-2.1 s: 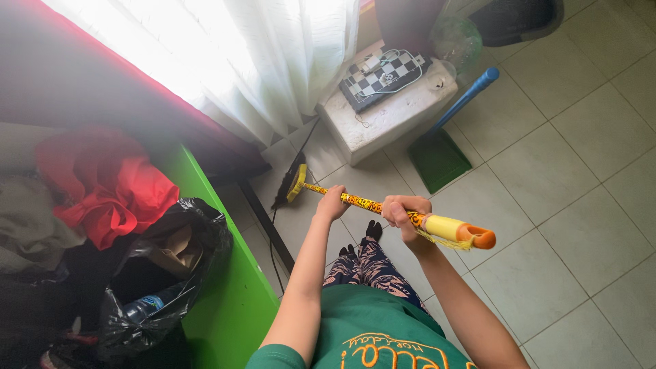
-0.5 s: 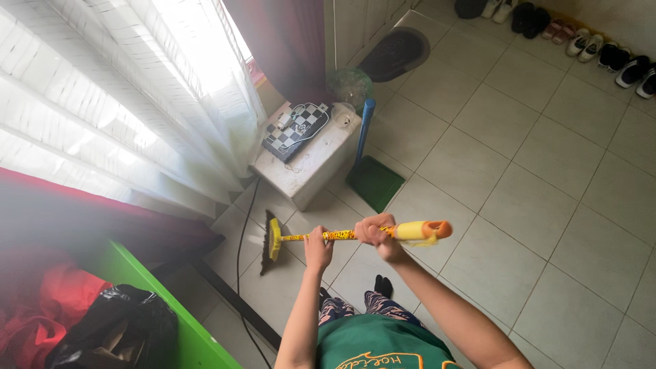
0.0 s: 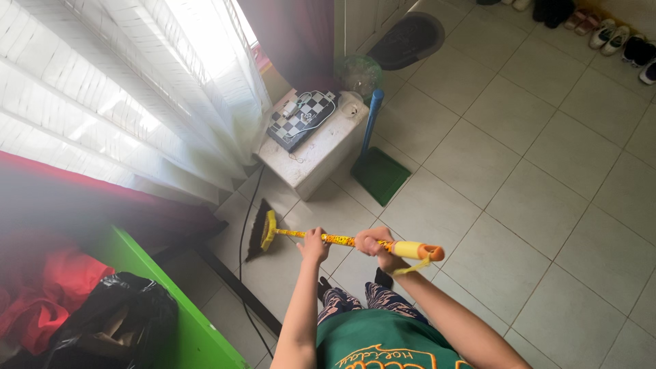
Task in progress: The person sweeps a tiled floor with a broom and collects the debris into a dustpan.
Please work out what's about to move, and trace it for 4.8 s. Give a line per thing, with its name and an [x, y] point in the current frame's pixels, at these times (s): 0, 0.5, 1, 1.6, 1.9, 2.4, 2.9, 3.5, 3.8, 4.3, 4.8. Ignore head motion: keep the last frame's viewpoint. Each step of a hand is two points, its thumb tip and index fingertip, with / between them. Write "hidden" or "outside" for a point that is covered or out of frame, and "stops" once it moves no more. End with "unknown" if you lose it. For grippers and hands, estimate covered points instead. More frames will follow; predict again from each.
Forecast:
yellow broom with leopard-print handle: [330, 239] [339, 223] [310, 211] [292, 212] [291, 220] [314, 239] [337, 260] [341, 268] [320, 276] [306, 278] [326, 272]
left hand: [331, 243]/[324, 235] [342, 228]/[335, 222] [314, 219]/[309, 210] [304, 220]/[296, 213] [300, 228]/[296, 219] [317, 243]/[314, 234] [340, 260]/[335, 251] [340, 261]/[335, 258] [317, 270]/[313, 265] [306, 275]/[302, 269] [325, 266]/[322, 261]
right hand: [367, 240]/[375, 253] [386, 227]/[393, 237] [336, 216]/[342, 227] [305, 222]/[310, 233] [305, 228]/[311, 240] [337, 252]/[344, 265] [370, 280]/[378, 296] [394, 300]/[400, 309] [370, 301]/[375, 306] [339, 303]/[348, 309] [360, 299]/[368, 308]

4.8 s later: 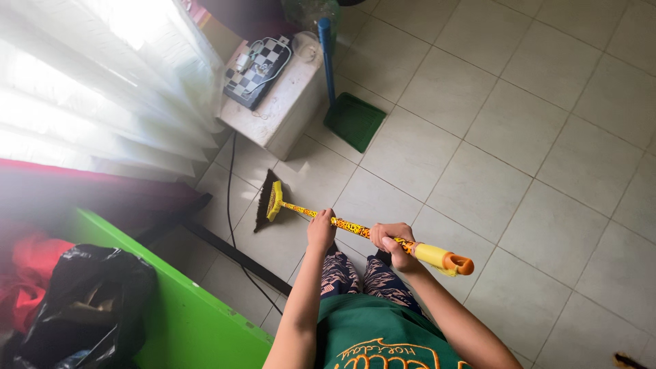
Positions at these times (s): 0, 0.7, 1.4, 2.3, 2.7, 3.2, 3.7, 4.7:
yellow broom with leopard-print handle: [340, 223] [423, 218] [502, 218] [529, 211] [512, 184] [517, 169] [487, 155] [502, 155]
left hand: [336, 222]/[332, 217] [407, 221]/[406, 213] [477, 221]/[474, 213] [508, 218]/[509, 207] [541, 213]/[545, 197] [495, 183]/[516, 170] [490, 167]/[498, 152] [555, 155]/[557, 146]
right hand: [384, 239]/[392, 248] [497, 241]/[499, 256] [597, 245]/[595, 263] [590, 214]/[584, 231] [577, 187]/[571, 206] [514, 142]/[511, 155] [476, 182]/[487, 144] [451, 154]/[460, 149]

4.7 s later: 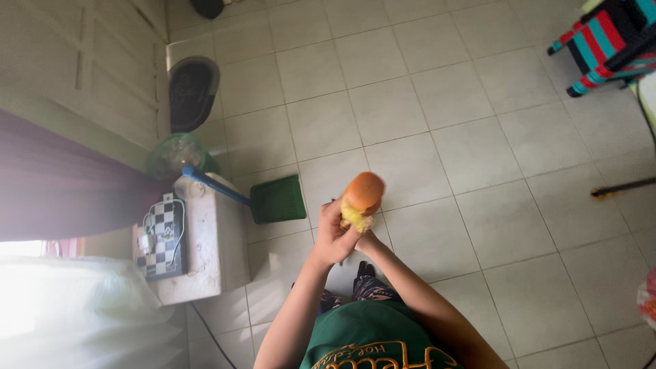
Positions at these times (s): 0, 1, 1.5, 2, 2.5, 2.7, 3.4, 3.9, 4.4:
yellow broom with leopard-print handle: [354, 215] [342, 207] [325, 203] [325, 198] [334, 193] [343, 187] [392, 175] [398, 176] [407, 173]
left hand: [368, 223]/[365, 208] [329, 191]/[325, 205] [316, 204]/[306, 213] [297, 188]/[295, 208] [326, 190]/[319, 201] [341, 189]/[332, 196] [376, 160]/[370, 182] [405, 171]/[396, 186] [394, 171]/[392, 190]
right hand: [332, 225]/[333, 216] [347, 208]/[355, 216] [321, 202]/[330, 208] [326, 195]/[335, 202] [334, 193]/[342, 198] [337, 189]/[346, 194] [387, 177]/[393, 182] [387, 178]/[396, 182] [401, 173]/[408, 176]

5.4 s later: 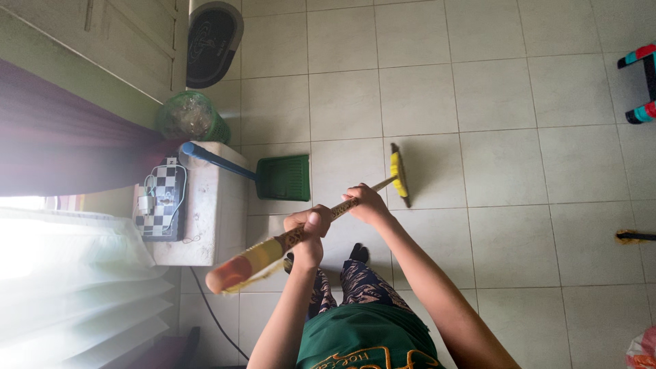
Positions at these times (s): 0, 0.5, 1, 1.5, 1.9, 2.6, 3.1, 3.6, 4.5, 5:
yellow broom with leopard-print handle: [347, 205] [351, 212] [336, 206] [337, 210] [319, 217] [326, 218] [308, 208] [291, 203] [291, 191] [305, 177]
left hand: [318, 214]/[320, 235] [339, 220]/[333, 239] [310, 222]/[315, 242] [332, 222]/[324, 241] [304, 224]/[300, 242] [293, 194]/[290, 215] [287, 215]/[271, 225] [233, 173]/[237, 195] [267, 195]/[260, 203] [277, 176]/[277, 189]
right hand: [343, 197]/[351, 202] [347, 204]/[357, 209] [334, 196]/[344, 199] [333, 203]/[345, 203] [309, 217]/[324, 220] [331, 209]/[337, 219] [310, 196]/[320, 206] [303, 192]/[308, 206] [293, 182]/[302, 194] [307, 168]/[315, 180]

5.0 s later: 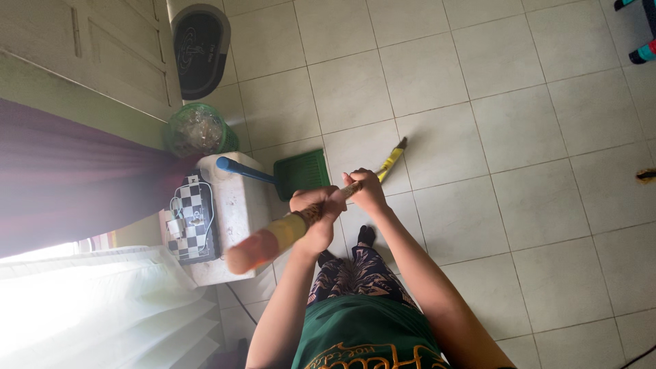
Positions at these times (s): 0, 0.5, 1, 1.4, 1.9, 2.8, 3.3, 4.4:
yellow broom with leopard-print handle: [353, 188] [379, 191] [375, 203] [350, 209] [331, 215] [336, 199] [311, 184] [303, 166]
left hand: [339, 196]/[340, 210] [348, 180]/[348, 201] [350, 194]/[353, 217] [332, 212]/[331, 238] [290, 231]/[302, 250] [304, 200]/[311, 217] [272, 179]/[277, 185] [272, 179]/[260, 156]
right hand: [344, 176]/[354, 186] [382, 192]/[388, 193] [369, 195]/[381, 200] [342, 202]/[355, 205] [325, 204]/[337, 207] [332, 195]/[346, 195] [317, 189]/[321, 185] [305, 169]/[311, 166]

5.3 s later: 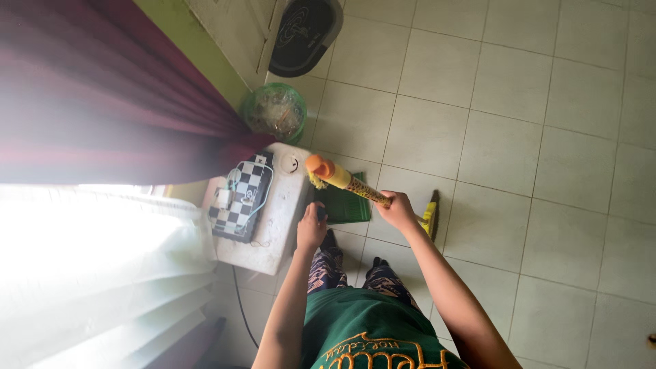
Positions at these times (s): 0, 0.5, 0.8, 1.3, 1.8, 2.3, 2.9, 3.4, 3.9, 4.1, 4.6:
yellow broom with leopard-print handle: [378, 198] [393, 213] [403, 233] [405, 268] [404, 308] [413, 313] [433, 319] [449, 344] outside outside outside
green dustpan with blue handle: [340, 202] [340, 234] [347, 271] [354, 336] [356, 360] outside outside stops
left hand: [326, 217]/[321, 207] [324, 258]/[316, 251] [331, 296]/[322, 289] [346, 351]/[334, 345] outside outside outside outside outside outside outside
right hand: [375, 200]/[382, 204] [385, 217]/[398, 224] [392, 236]/[407, 242] [395, 271]/[409, 275] [396, 311]/[409, 312] [405, 317]/[417, 316] [426, 326]/[442, 323] [444, 351]/[441, 346] [450, 341]/[457, 338] [457, 344]/[462, 344] outside/[445, 367]

